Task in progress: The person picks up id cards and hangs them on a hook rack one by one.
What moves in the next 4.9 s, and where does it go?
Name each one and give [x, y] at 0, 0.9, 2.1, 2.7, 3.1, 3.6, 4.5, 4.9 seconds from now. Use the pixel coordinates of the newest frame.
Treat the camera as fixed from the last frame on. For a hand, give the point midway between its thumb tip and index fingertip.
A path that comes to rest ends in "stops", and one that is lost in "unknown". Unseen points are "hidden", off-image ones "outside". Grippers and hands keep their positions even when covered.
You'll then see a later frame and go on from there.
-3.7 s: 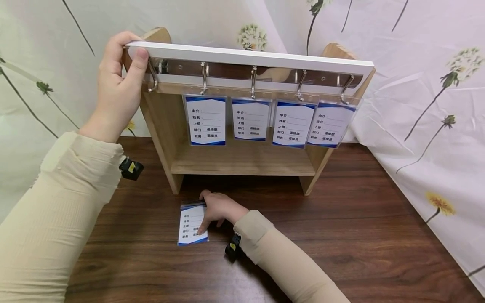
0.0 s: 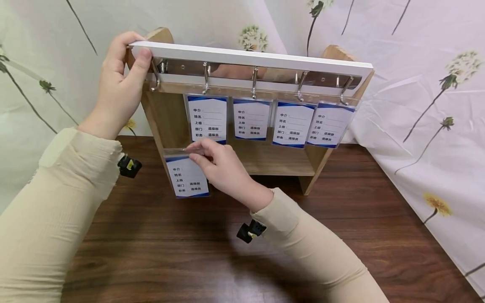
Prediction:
blue and white ID card in clear holder: [186, 174] [170, 137] [159, 121] [157, 124] [159, 124] [158, 125] [161, 121] [161, 117]
right hand: [179, 154] [162, 114] [148, 91] [148, 89] [148, 88] [149, 88] [152, 87] [153, 87]

